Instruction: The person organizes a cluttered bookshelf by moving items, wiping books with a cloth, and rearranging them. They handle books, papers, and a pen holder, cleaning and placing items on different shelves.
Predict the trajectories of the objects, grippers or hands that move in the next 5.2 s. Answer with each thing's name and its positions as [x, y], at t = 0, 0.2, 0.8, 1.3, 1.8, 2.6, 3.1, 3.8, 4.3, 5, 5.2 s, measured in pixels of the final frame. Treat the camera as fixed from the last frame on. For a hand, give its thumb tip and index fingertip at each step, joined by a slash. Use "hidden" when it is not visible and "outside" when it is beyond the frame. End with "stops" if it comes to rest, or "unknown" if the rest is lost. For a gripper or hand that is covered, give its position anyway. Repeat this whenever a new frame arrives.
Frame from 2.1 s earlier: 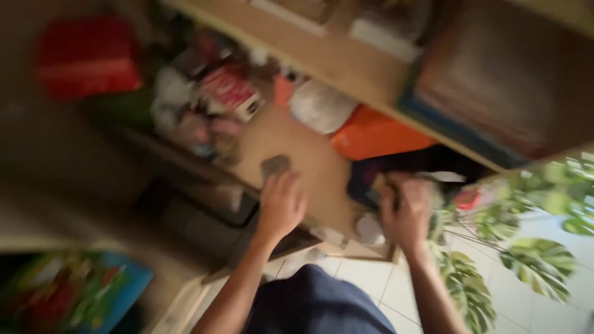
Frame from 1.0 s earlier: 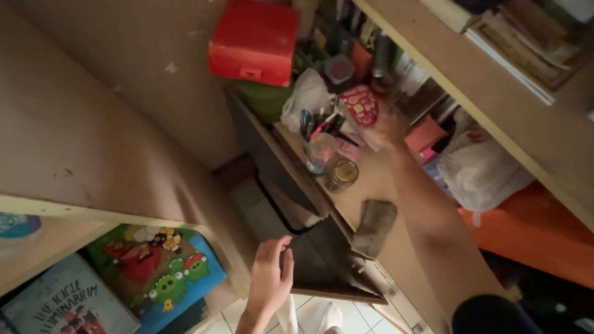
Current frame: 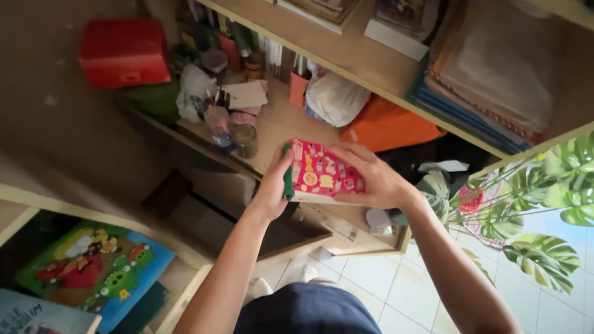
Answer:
pink sticker-patterned pack with green-spined booklet: [323, 173] [341, 172] [331, 162] [311, 122] [408, 42] hidden hidden hidden hidden hidden hidden
glass jar with gold lid: [244, 140] [244, 140] [244, 140] [244, 140] [244, 140] [244, 140] [244, 140] [249, 105] outside outside outside
left hand: [289, 152]/[298, 143] [291, 156]/[302, 147] [305, 151]/[302, 143] [286, 106]/[289, 100] [307, 68]/[312, 56] [296, 117]/[302, 110] [233, 187]/[236, 185] [263, 128]/[244, 95] outside outside outside
right hand: [338, 202]/[332, 147] [360, 195]/[354, 152] [347, 182]/[335, 147] [327, 160]/[318, 101] [403, 91]/[436, 32] [464, 61]/[529, 49] [242, 161]/[254, 130] [244, 119]/[250, 82] [291, 70]/[301, 55] [294, 66]/[300, 51] [296, 65]/[303, 48]

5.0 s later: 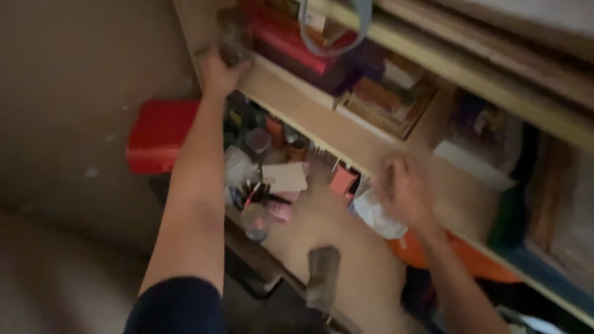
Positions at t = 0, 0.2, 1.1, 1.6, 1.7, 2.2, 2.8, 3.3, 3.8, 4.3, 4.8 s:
glass jar with gold lid: [234, 37] [306, 27] stops
clear marker tube with blue base: [255, 223] [255, 223] [273, 220] [496, 185] [536, 170] [565, 155] [591, 185] stops
pink alarm clock: [279, 211] [279, 211] [279, 211] [279, 211] [279, 211] [279, 211] [279, 211] [302, 203] [439, 141] [514, 168] [512, 156]
left hand: [249, 59]/[224, 39] [236, 69]/[211, 60] [295, 228]/[269, 221] [464, 201]/[433, 171] [493, 188]/[462, 160] [513, 173]/[496, 141] [309, 240]/[304, 233] [311, 205]/[310, 198] [416, 142]/[433, 107] [487, 168]/[512, 143] [486, 166]/[491, 123]
right hand: [374, 179]/[387, 164] [378, 178]/[390, 160] [391, 183]/[410, 167] [424, 223]/[454, 193] [454, 228]/[484, 205] [455, 269]/[463, 253] [444, 232]/[453, 219] [425, 194]/[443, 172] [423, 195]/[439, 182] [448, 262]/[457, 262] [434, 268]/[438, 267]

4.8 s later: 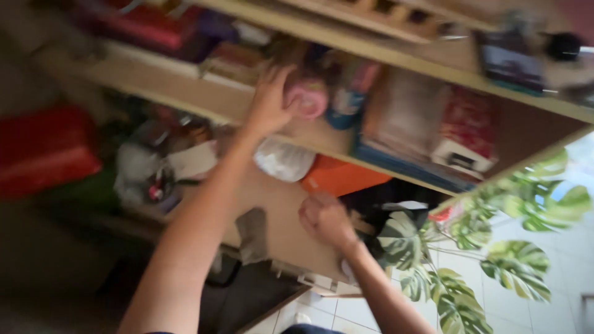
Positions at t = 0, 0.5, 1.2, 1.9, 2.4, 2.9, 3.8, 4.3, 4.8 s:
pink alarm clock: [306, 97] [319, 100] stops
purple pen holder with pens: [162, 190] [176, 191] [179, 187] [206, 92] [212, 91] [211, 83] [189, 82] [152, 77] [129, 68]
left hand: [310, 111]/[297, 74] [207, 204]/[181, 204] [199, 188]/[168, 189] [221, 105]/[184, 70] [223, 108]/[186, 75] [228, 102]/[181, 74] [216, 101]/[165, 77] [178, 95]/[133, 76] [152, 86]/[103, 65]
right hand: [305, 213]/[309, 210] [259, 126]/[258, 104] [251, 126]/[251, 101] [244, 140]/[258, 100] [244, 142]/[258, 102] [245, 141]/[258, 101] [245, 137]/[254, 104] [254, 137]/[261, 106] [253, 136]/[259, 106]

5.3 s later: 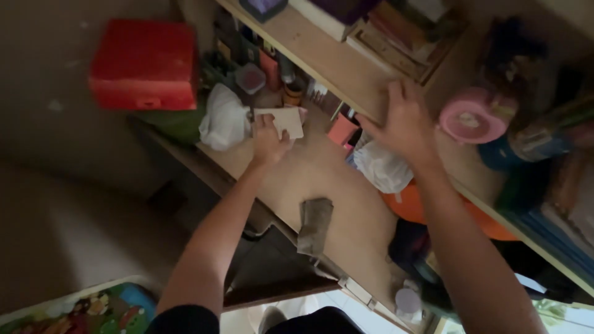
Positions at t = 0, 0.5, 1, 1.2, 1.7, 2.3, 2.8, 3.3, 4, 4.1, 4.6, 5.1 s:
cream notepad: [280, 123] [279, 127] [303, 175] [299, 172] [304, 158] [297, 162] [301, 161] [292, 270] outside outside outside outside
bundle of pink, green and black paper packets: [297, 119] [278, 145] [303, 192] [300, 192] [316, 163] [304, 161] [306, 161] [279, 228] [242, 288] [241, 296] [260, 273] [260, 268]
clear plastic sleeve with header card: hidden hidden hidden hidden hidden hidden hidden hidden [290, 250] [293, 253] [311, 258] [307, 243]
left hand: [283, 128]/[270, 113] [280, 140]/[276, 115] [302, 166]/[303, 149] [303, 175]/[298, 149] [306, 162]/[287, 141] [299, 161]/[281, 155] [303, 157]/[289, 159] [261, 239]/[283, 229] [224, 298]/[242, 274] [221, 303]/[241, 274] [244, 292]/[256, 265] [249, 283]/[260, 263]
right hand: [361, 118]/[382, 87] [351, 116]/[373, 84] [361, 125]/[386, 96] [364, 124]/[391, 97] [329, 148]/[343, 135] [314, 161]/[321, 163] [318, 153]/[324, 148] [307, 240]/[312, 221] [288, 327]/[299, 308] [299, 326]/[303, 315] outside/[305, 312] [301, 325]/[319, 294]

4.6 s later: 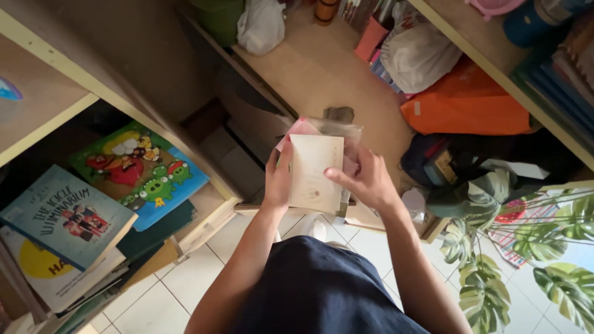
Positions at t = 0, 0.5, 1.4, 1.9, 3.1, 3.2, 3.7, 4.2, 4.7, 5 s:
cream notepad: [315, 173] [322, 173] [336, 164] [346, 162] outside outside outside outside outside hidden
bundle of pink, green and black paper packets: [297, 135] [296, 135] [309, 136] [318, 133] [319, 137] [317, 137] [314, 134] [318, 147] [313, 161] [295, 171]
clear plastic sleeve with header card: [340, 134] [335, 126] [345, 124] [353, 123] [380, 160] stops
left hand: [285, 142]/[292, 135] [288, 140]/[295, 139] [300, 139]/[304, 137] [313, 136]/[311, 135] [293, 128]/[292, 128] [289, 132]/[289, 130] [287, 130]/[285, 133] [292, 135]/[294, 136] [305, 151]/[295, 148] [286, 159]/[277, 153]
right hand: [328, 170]/[339, 143] [334, 163]/[350, 137] [364, 151]/[369, 150] [361, 158]/[371, 153] outside outside outside [339, 132]/[348, 97] [333, 165]/[342, 161] [345, 163]/[343, 165]

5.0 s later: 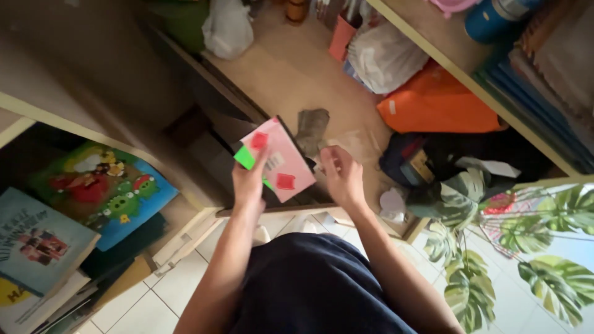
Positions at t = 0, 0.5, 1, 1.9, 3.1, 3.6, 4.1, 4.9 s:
bundle of pink, green and black paper packets: [276, 161] [280, 162] [284, 163] [301, 159] outside outside outside outside
clear plastic sleeve with header card: [354, 147] [353, 147] [354, 148] [369, 138] stops
grey-brown cloth: [312, 130] [312, 130] [312, 130] [312, 130] [312, 130] [312, 130] [312, 130] [356, 129]
left hand: [265, 149]/[258, 144] [266, 154]/[260, 147] [271, 156]/[265, 150] [288, 149]/[286, 139] outside outside outside [336, 142]/[339, 141]
right hand: [324, 153]/[324, 154] [359, 149]/[368, 131] [364, 131]/[361, 129] [376, 150]/[380, 150] outside outside outside [394, 172]/[385, 173]

